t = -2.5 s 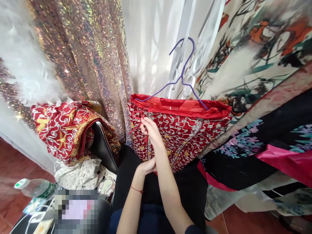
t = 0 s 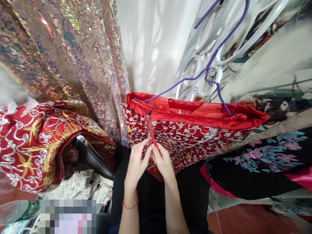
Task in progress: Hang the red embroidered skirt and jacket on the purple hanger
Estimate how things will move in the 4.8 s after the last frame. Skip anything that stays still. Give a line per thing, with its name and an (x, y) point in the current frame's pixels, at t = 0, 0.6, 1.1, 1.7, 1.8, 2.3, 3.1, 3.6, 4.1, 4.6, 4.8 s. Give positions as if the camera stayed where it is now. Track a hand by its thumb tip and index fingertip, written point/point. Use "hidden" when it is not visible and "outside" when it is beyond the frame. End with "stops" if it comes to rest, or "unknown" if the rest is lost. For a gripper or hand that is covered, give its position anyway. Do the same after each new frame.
red embroidered skirt: (185, 133) (185, 137) (192, 138) (190, 139) (191, 143) (193, 142) (192, 138) (196, 138) (199, 136) (210, 128) (202, 127)
left hand: (150, 149)/(151, 139) (116, 126)/(120, 129) (148, 118)/(148, 118) (140, 123)/(144, 126) (133, 118)/(137, 117) (157, 134)/(151, 132) (143, 114)/(140, 117) (132, 108)/(132, 108) (131, 112)/(130, 97) (121, 90)/(125, 85) (123, 94)/(126, 92)
right hand: (151, 146)/(149, 149) (205, 131)/(194, 139) (149, 119)/(146, 122) (163, 114)/(161, 121) (155, 129)/(153, 130) (155, 125)/(148, 125) (169, 112)/(164, 112) (183, 114)/(177, 112) (200, 120)/(202, 111) (259, 105)/(256, 103) (248, 108)/(243, 105)

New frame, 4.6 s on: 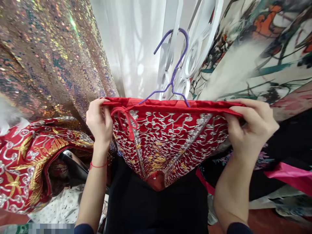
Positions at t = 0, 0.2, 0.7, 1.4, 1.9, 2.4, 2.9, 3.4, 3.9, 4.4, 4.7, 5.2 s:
red embroidered skirt: (165, 138) (162, 140) (161, 142) (166, 141) (165, 142) (165, 149) (170, 151) stops
red and gold embroidered jacket: (32, 162) (32, 162) (32, 162) (32, 162) (32, 162) outside outside (14, 187) (21, 186) (50, 182) (46, 183) (78, 164)
left hand: (105, 106)/(109, 102) (108, 109)/(111, 107) (115, 120)/(120, 114) (121, 108)/(121, 112) (118, 114)/(120, 115) (69, 177)/(46, 157) outside (12, 230)/outside outside outside/(21, 206) outside (39, 124)/(43, 115)
right hand: (223, 111)/(220, 110) (214, 115)/(209, 112) (194, 142)/(197, 133) (212, 113)/(222, 110) (215, 112)/(218, 114) (185, 123)/(187, 114) (18, 209)/outside outside (56, 187)/(40, 175) (82, 182)/(82, 176) (75, 167)/(82, 162) (89, 127)/(102, 130)

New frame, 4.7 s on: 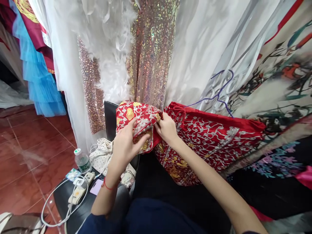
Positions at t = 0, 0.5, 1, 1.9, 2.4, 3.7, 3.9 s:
red and gold embroidered jacket: (137, 124) (144, 127) (147, 125) (156, 127) (156, 125) (167, 123) (168, 127)
left hand: (144, 137)/(138, 120) (145, 96)/(145, 93) (167, 96)/(162, 93) (179, 94)/(176, 93) (185, 89)/(182, 93) (214, 90)/(212, 99) (208, 96)/(203, 90)
right hand: (153, 120)/(153, 121) (162, 104)/(164, 110) (168, 104)/(174, 105) (182, 95)/(183, 93) (205, 90)/(202, 91) (221, 104)/(221, 113) (226, 107)/(227, 114)

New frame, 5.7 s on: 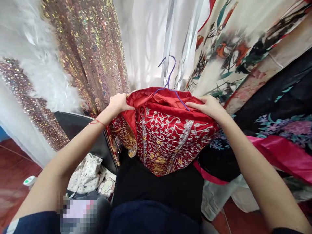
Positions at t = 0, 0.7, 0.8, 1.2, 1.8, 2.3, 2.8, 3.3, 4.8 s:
red embroidered skirt: (171, 136) (171, 136) (171, 136) (171, 136) (171, 136) (177, 144) (177, 142) (172, 147) (172, 147)
red and gold embroidered jacket: (126, 127) (126, 121) (126, 121) (127, 120) (134, 129) (146, 119) (149, 119) (159, 126) (163, 128)
left hand: (133, 107)/(124, 97) (131, 99)/(128, 94) (130, 98)/(126, 95) (128, 101)/(126, 99) (151, 115)/(147, 113) (200, 120)/(194, 112) (193, 112)/(189, 109) (181, 124)/(182, 119) (156, 139)/(156, 141)

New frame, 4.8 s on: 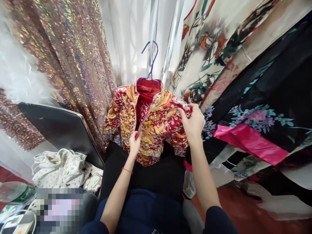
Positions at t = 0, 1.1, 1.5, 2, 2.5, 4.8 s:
red and gold embroidered jacket: (149, 120) (148, 120) (153, 120) (153, 118) (153, 115) (153, 112)
left hand: (142, 132)/(142, 134) (157, 138)/(157, 138) (150, 132)/(149, 132) (135, 145)/(136, 147) (135, 148)/(137, 148) (145, 152)/(144, 152)
right hand: (178, 107)/(184, 106) (153, 86)/(153, 74) (153, 95)/(150, 84) (146, 148)/(144, 150) (150, 149)/(148, 148) (147, 152)/(145, 151)

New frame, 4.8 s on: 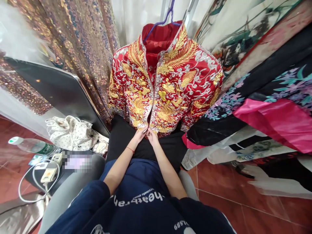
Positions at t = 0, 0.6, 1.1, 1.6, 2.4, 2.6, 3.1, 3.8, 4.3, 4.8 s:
red and gold embroidered jacket: (161, 84) (161, 85) (161, 85) (160, 85) (160, 86) (159, 86) (161, 85) (162, 82) (158, 75) (158, 71)
left hand: (148, 127)/(147, 127) (148, 127)/(147, 127) (147, 127)/(145, 128) (146, 128)/(145, 128) (147, 128)/(146, 127) (149, 128)/(146, 127) (145, 113)/(142, 110) (149, 105)/(148, 109) (149, 107)/(147, 112) (137, 62)/(145, 47)

